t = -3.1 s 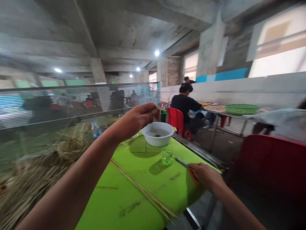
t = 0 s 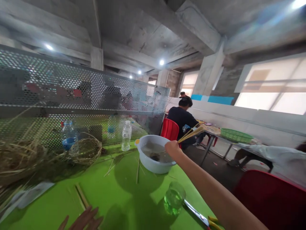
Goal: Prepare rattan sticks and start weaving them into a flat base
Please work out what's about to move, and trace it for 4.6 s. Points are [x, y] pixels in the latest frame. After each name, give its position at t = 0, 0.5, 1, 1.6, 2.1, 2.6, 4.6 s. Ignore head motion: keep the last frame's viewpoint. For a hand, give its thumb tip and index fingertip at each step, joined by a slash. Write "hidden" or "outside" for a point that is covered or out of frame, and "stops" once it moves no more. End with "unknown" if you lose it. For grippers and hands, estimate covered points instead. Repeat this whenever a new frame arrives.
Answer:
bundle of rattan sticks: [184, 138] [193, 138] [190, 138] [155, 143] [150, 156] [145, 154] [149, 155]
right hand: [163, 152]/[163, 148] [181, 144]/[182, 142] [176, 138]/[173, 139] [153, 145]/[148, 143] unknown

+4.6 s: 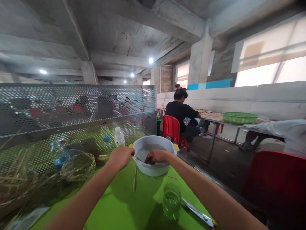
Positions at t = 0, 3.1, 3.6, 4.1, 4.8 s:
bundle of rattan sticks: [141, 160] [148, 162] [136, 146] [146, 131] [184, 167]
left hand: [131, 155]/[133, 157] [143, 156]/[141, 153] [136, 147]/[133, 145] [134, 139]/[132, 139] outside/[92, 192]

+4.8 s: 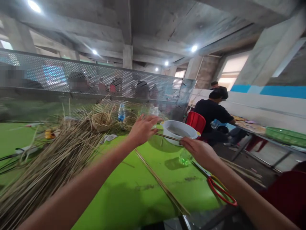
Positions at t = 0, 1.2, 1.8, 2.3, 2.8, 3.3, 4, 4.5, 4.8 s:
bundle of rattan sticks: [198, 149] [183, 169] stops
bundle of rattan sticks: [157, 178] [157, 178] [150, 177] [144, 170] [139, 164] stops
left hand: [157, 129]/[160, 121] [77, 168]/[76, 173] [136, 200]/[143, 186] [137, 164]/[138, 155] [134, 165]/[140, 156] [134, 169]/[140, 159] [133, 169]/[139, 160] stops
right hand: [181, 143]/[179, 143] [174, 183]/[169, 178] [172, 218]/[164, 206] unknown

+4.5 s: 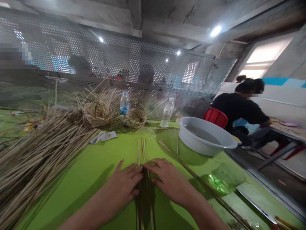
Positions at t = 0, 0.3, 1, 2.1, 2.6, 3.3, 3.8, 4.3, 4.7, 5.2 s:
left hand: [135, 191]/[145, 176] [135, 190]/[145, 176] [138, 191]/[146, 176] [141, 199]/[147, 175] [141, 198]/[147, 176] [144, 197]/[147, 173] [143, 193]/[144, 170] [142, 193]/[142, 171] [140, 193]/[143, 174] [140, 191]/[142, 174]

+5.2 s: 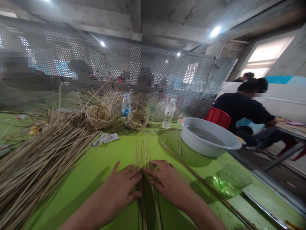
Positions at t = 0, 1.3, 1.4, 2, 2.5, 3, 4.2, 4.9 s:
left hand: [143, 194]/[145, 175] [137, 196]/[144, 176] [138, 196]/[145, 175] [140, 190]/[145, 177] [141, 194]/[145, 178] [142, 191]/[145, 174] [136, 189]/[144, 174] [136, 190]/[146, 179]
right hand: [151, 181]/[142, 171] [150, 183]/[143, 171] [150, 182]/[144, 171] [151, 180]/[144, 168] [144, 155]/[140, 148] [145, 159]/[141, 150] [151, 182]/[139, 174] [152, 186]/[142, 177]

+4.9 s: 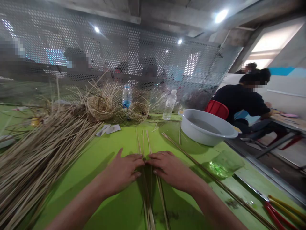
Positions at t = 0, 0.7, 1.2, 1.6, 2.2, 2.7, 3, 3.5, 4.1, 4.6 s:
bundle of rattan sticks: [148, 172] [150, 177] [151, 183] [149, 177] [148, 176] [148, 174] [148, 175] [149, 180] [150, 185] [150, 191]
left hand: [140, 174]/[149, 164] [148, 181]/[148, 165] [147, 188]/[147, 163] [146, 188]/[146, 166] [143, 191]/[146, 169] [137, 187]/[146, 172] [139, 190]/[148, 174] [136, 187]/[146, 178] [151, 198]/[147, 170] [148, 198]/[146, 172]

